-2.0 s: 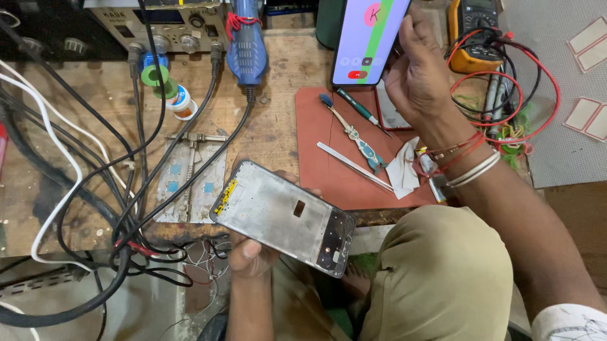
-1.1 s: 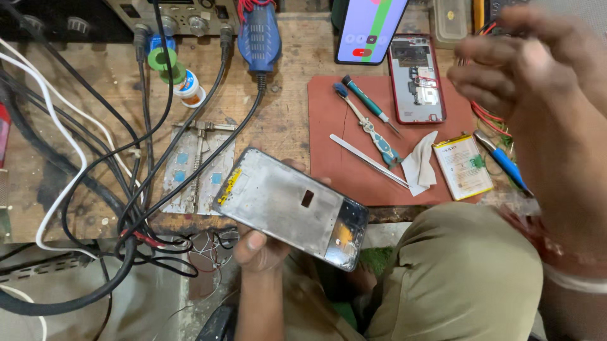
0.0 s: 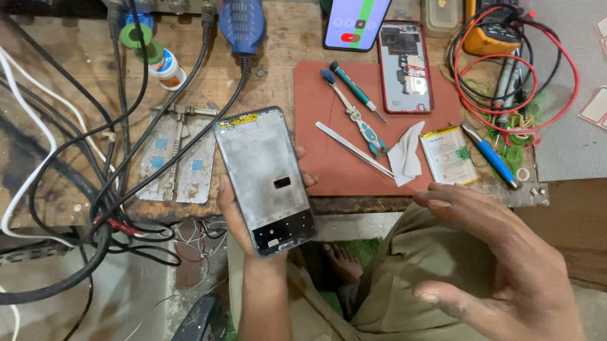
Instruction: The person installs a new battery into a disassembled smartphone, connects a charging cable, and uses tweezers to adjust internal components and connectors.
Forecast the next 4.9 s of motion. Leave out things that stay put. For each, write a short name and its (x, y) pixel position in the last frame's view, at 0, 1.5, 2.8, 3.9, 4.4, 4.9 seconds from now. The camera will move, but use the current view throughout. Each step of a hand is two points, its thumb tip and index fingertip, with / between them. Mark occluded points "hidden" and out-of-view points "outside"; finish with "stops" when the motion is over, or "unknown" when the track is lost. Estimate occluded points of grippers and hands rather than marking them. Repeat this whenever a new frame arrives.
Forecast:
disassembled smartphone chassis: (265, 181) (271, 188) (387, 172) (280, 167) (273, 176) (274, 177)
left hand: (218, 176)/(263, 133) (222, 179)/(282, 144) (373, 249)/(350, 151) (274, 191)/(280, 133) (246, 195)/(296, 133) (245, 197)/(301, 138)
right hand: (416, 291)/(442, 205) (435, 294)/(455, 212) (428, 267)/(464, 239) unknown

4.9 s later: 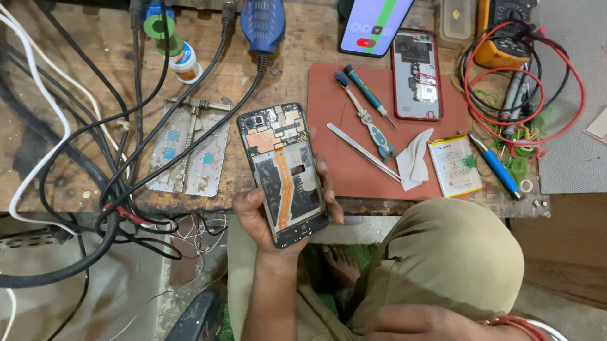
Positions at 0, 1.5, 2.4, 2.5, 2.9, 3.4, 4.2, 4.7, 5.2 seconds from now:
disassembled smartphone chassis: (283, 174) (286, 181) (305, 159) (308, 156) (315, 166) (291, 201) (358, 217) (365, 218) (359, 218)
white and yellow phone battery: (455, 167) (455, 167) (468, 168) (470, 169) (528, 166) (493, 177) (376, 245) (381, 242) (373, 239)
left hand: (254, 193)/(310, 137) (283, 205)/(298, 134) (265, 165)/(305, 127) (268, 165)/(304, 128) (277, 176)/(315, 144) (295, 212)/(295, 143) (335, 246)/(388, 187) (355, 246)/(391, 194) (359, 241)/(384, 196)
right hand: outside (420, 306)/(413, 270) (460, 186)/(490, 153) (473, 179)/(492, 154) (572, 191)/(580, 163) (539, 193)/(542, 165) (418, 251)/(420, 225) (427, 237)/(431, 220) (412, 238)/(418, 220)

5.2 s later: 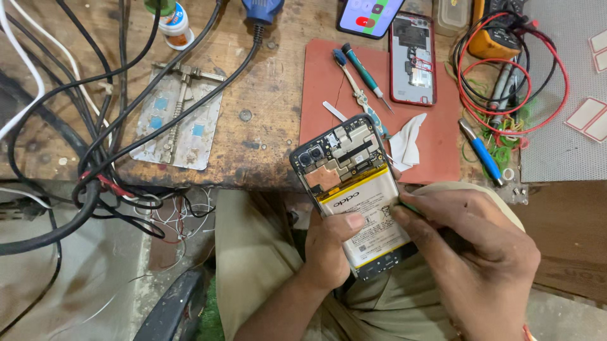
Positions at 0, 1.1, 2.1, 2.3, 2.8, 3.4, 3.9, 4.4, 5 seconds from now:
disassembled smartphone chassis: (353, 197) (399, 221) (346, 209) (356, 208) (320, 224) outside outside outside outside
white and yellow phone battery: (366, 219) (400, 247) (361, 235) (366, 235) (333, 245) outside outside outside outside
left hand: (352, 221)/(377, 177) (397, 256)/(416, 204) (349, 241)/(370, 194) (317, 250)/(395, 172) (314, 262)/(347, 201) outside outside outside outside
right hand: (405, 217)/(413, 199) (441, 215)/(442, 185) (396, 246)/(393, 221) (402, 244)/(391, 229) (394, 262)/(386, 231) (204, 210)/(201, 203) (159, 199)/(151, 189) (157, 193)/(153, 184) (162, 198)/(159, 192)

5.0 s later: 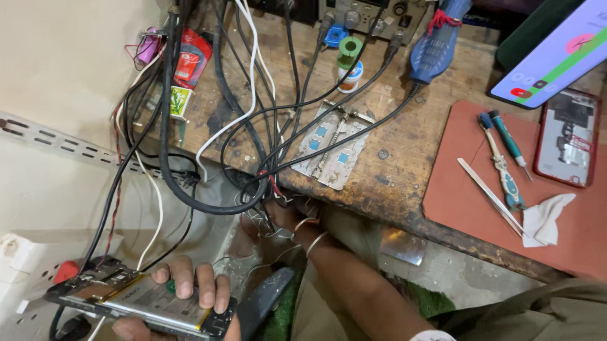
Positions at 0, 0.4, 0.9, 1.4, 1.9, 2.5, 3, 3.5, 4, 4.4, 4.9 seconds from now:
disassembled smartphone chassis: (142, 300) (228, 231) (295, 240) (293, 234) (280, 230) (277, 220) (301, 224) (340, 202) (389, 181) (364, 161) (353, 166)
white and yellow phone battery: (159, 303) (236, 230) (297, 239) (301, 235) (293, 235) hidden hidden hidden hidden hidden hidden
white charging cable: hidden (318, 220) (374, 279) (374, 266) (377, 264) (375, 261) (360, 274) (358, 280) (374, 298) (351, 279) (337, 264)
left hand: (121, 323)/(168, 284) (193, 245)/(249, 222) (251, 227)/(308, 232) (259, 227)/(308, 225) (256, 227)/(295, 224) (290, 224)/(287, 215) (333, 227)/(297, 198) (371, 218)/(335, 177) (349, 181)/(381, 171) (305, 160)/(351, 137) (293, 169)/(341, 145)
right hand: (275, 213)/(273, 207) (327, 249)/(325, 236) (376, 305)/(377, 285) (377, 302)/(376, 277) (355, 290)/(375, 280) (356, 282)/(368, 268) (358, 286)/(370, 274) (369, 278)/(374, 265) (383, 260)/(384, 245) (443, 250)/(427, 237) (450, 221)/(431, 208)

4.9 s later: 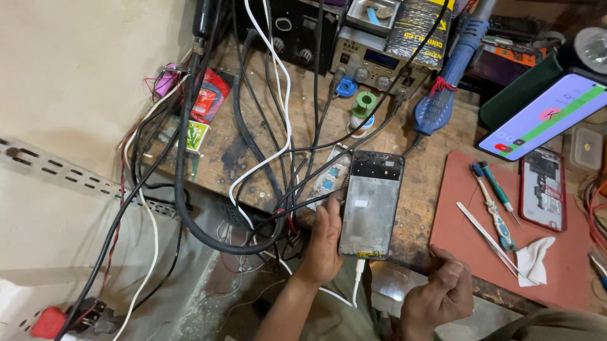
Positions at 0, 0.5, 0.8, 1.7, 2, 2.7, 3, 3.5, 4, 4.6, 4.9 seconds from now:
disassembled smartphone chassis: (371, 205) (374, 201) (372, 199) (365, 210) (355, 208) (353, 209) (371, 217) (404, 219) stops
white and yellow phone battery: hidden hidden hidden hidden hidden (355, 217) (370, 225) (405, 224) stops
white charging cable: (354, 302) (357, 293) (357, 291) (338, 312) (335, 307) (329, 317) (334, 334) (348, 338) (347, 330) (350, 335) (350, 335)
metal tweezers: (488, 240) (488, 240) (488, 240) (488, 240) (488, 240) (488, 240) (488, 240) (488, 240) (488, 240) (488, 230) (524, 270)
left hand: (315, 205)/(356, 182) (311, 204)/(356, 184) (311, 202)/(355, 181) (308, 197)/(359, 196) (362, 232)/(344, 197) (331, 210)/(378, 203) (348, 213)/(366, 213) (380, 268)/(373, 210) (381, 259)/(381, 212) (382, 261)/(386, 220) (383, 261)/(387, 220)
right hand: (461, 263)/(438, 248) (437, 250)/(425, 246) (429, 248)/(419, 247) (422, 250)/(418, 251) (423, 251)/(418, 253) (422, 250)/(416, 252) (408, 259)/(417, 241) (417, 263)/(423, 244) (452, 255)/(465, 243) (502, 244)/(516, 230) (492, 238)/(502, 231)

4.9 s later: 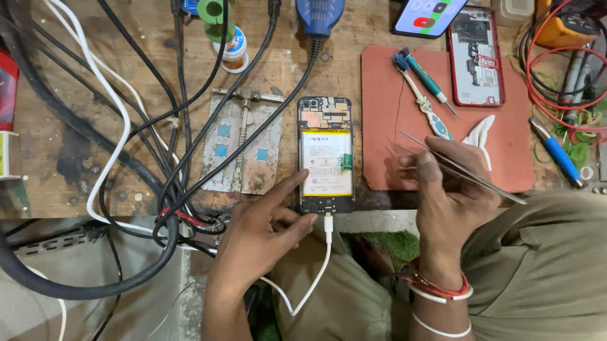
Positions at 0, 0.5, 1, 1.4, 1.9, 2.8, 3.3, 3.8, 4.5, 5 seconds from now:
metal tweezers: (462, 168) (406, 176) (401, 180) (376, 162) (375, 164) (369, 167) (369, 169) (369, 168) (376, 169) (372, 168)
right hand: (424, 151)/(434, 138) (387, 153)/(401, 159) (387, 161)/(396, 157) (360, 149)/(371, 141) (359, 147)/(366, 139) (350, 153)/(361, 142) (350, 153)/(359, 143) (353, 151)/(366, 138) (362, 149)/(370, 138) (356, 154)/(362, 144)

